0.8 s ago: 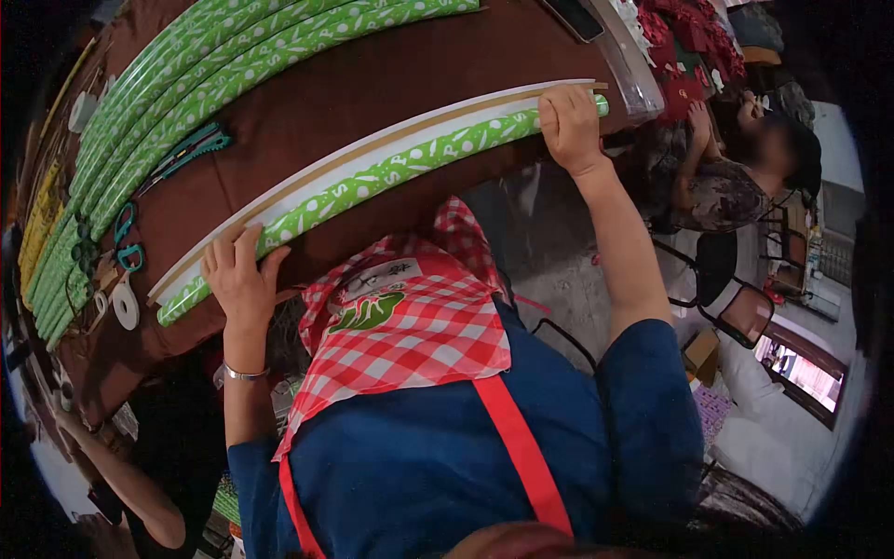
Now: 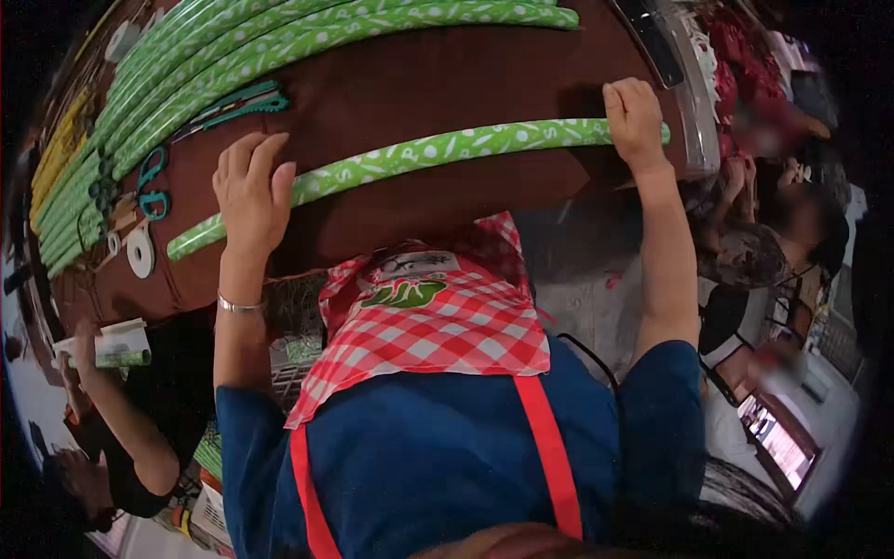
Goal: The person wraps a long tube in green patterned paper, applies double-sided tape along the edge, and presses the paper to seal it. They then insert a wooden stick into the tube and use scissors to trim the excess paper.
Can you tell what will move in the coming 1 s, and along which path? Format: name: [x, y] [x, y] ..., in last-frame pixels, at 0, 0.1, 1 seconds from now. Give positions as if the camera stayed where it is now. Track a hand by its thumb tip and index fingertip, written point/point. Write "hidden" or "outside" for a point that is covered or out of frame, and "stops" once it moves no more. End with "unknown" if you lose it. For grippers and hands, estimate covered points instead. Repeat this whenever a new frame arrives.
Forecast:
green patterned paper-wrapped tube: [416, 154] [403, 148] [388, 134]
left hand: [289, 162]/[281, 134] [288, 146]/[282, 126] [399, 175]/[378, 116]
right hand: [604, 87]/[609, 92] [600, 74]/[604, 79] [451, 138]/[455, 106]

